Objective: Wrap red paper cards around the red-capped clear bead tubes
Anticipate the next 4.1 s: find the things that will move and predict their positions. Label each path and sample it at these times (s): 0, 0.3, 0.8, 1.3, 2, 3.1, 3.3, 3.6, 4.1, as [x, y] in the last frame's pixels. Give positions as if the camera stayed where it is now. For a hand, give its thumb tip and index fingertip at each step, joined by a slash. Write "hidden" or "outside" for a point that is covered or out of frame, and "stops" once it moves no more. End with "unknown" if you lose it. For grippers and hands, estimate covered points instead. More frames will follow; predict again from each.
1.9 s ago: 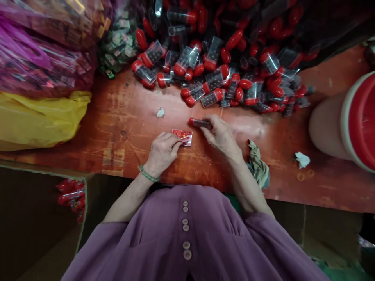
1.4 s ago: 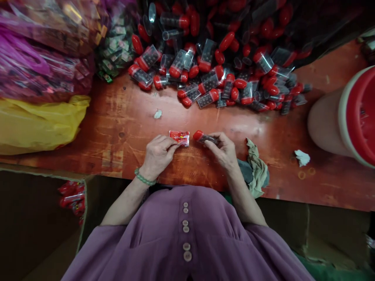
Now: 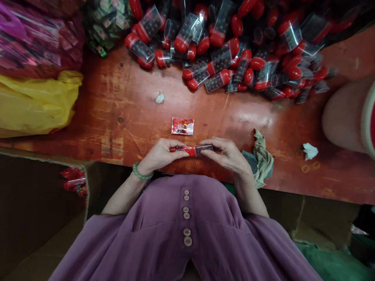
red-capped clear bead tube: [200, 150] [199, 156] [197, 149] [199, 147] [196, 145] [186, 145] [185, 144] [183, 141] [183, 141]
red printed wrapper card with barcode: [181, 149] [181, 154] [177, 144] [179, 140] [180, 138] [167, 134] stops
left hand: [189, 153]/[189, 151] [192, 157]/[192, 157] [185, 147]/[185, 148] [191, 143]/[189, 144] [192, 141]/[189, 141] [183, 139]/[181, 136] [183, 141]/[185, 137] [182, 139]/[184, 135] [183, 142]/[184, 137]
right hand: [202, 151]/[197, 147] [193, 162]/[188, 152] [191, 151]/[187, 142] [193, 149]/[193, 139] [192, 147]/[194, 139] [186, 149]/[183, 141] [185, 149]/[181, 144] [184, 148]/[180, 141] [184, 147]/[178, 145]

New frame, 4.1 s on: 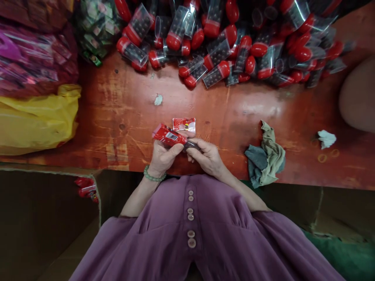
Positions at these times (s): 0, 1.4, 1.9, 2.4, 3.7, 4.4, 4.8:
red-capped clear bead tube: [185, 143] [180, 135] [177, 137] [176, 136] [178, 135] [179, 144] [183, 150]
red printed wrapper card with barcode: [167, 137] [166, 119] [160, 125] [166, 124] [164, 123] [162, 132] [169, 139]
left hand: [184, 144]/[186, 138] [170, 131]/[182, 132] [172, 131]/[177, 126] [177, 136]/[180, 130] [177, 131]/[175, 129] [169, 144]/[177, 135] [175, 150]/[185, 143]
right hand: [186, 149]/[181, 146] [179, 142]/[178, 135] [174, 144]/[173, 139] [176, 143]/[175, 138] [175, 142]/[173, 137] [178, 151]/[173, 147] [180, 158]/[177, 151]

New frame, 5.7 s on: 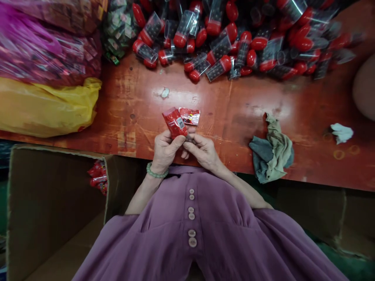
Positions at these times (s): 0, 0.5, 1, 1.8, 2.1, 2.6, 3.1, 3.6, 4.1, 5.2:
red-capped clear bead tube: [185, 136] [179, 143] [183, 139] [183, 133] [183, 133] [183, 135] [180, 133] [179, 133] [175, 129] [174, 129]
red printed wrapper card with barcode: [175, 123] [168, 126] [167, 127] [166, 123] [166, 122] [165, 126] [161, 124] [160, 124] [157, 120] [156, 120]
left hand: [184, 136]/[189, 132] [173, 137]/[182, 131] [177, 133]/[177, 132] [178, 123]/[185, 122] [177, 121]/[180, 128] [183, 129]/[184, 130] [175, 126]/[178, 125] [179, 128]/[176, 132] [168, 121]/[174, 119] [166, 124]/[171, 124]
right hand: [182, 144]/[179, 144] [184, 139]/[181, 152] [179, 147]/[179, 131] [185, 141]/[180, 128] [183, 139]/[180, 126] [181, 142]/[183, 139] [178, 138]/[179, 132] [173, 139]/[176, 132] [172, 133]/[174, 131] [174, 133]/[170, 129]

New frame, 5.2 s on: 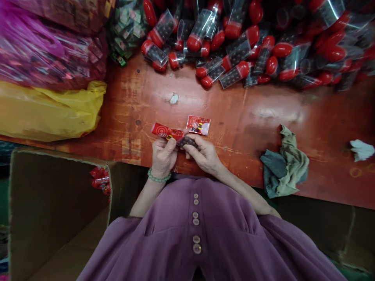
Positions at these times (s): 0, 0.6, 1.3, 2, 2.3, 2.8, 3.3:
red printed wrapper card with barcode: [166, 133] [165, 133] [169, 125] [169, 128] [170, 127] [177, 128] [177, 129]
left hand: [177, 139]/[181, 136] [178, 136]/[180, 131] [174, 134]/[179, 132] [174, 128]/[179, 128] [180, 132]/[182, 130] [191, 130]/[193, 131] [183, 133]/[189, 138]
right hand: [184, 146]/[179, 140] [183, 147]/[179, 140] [181, 145]/[181, 138] [183, 145]/[183, 136] [186, 142]/[184, 135] [187, 142]/[186, 136] [186, 145]/[189, 135]

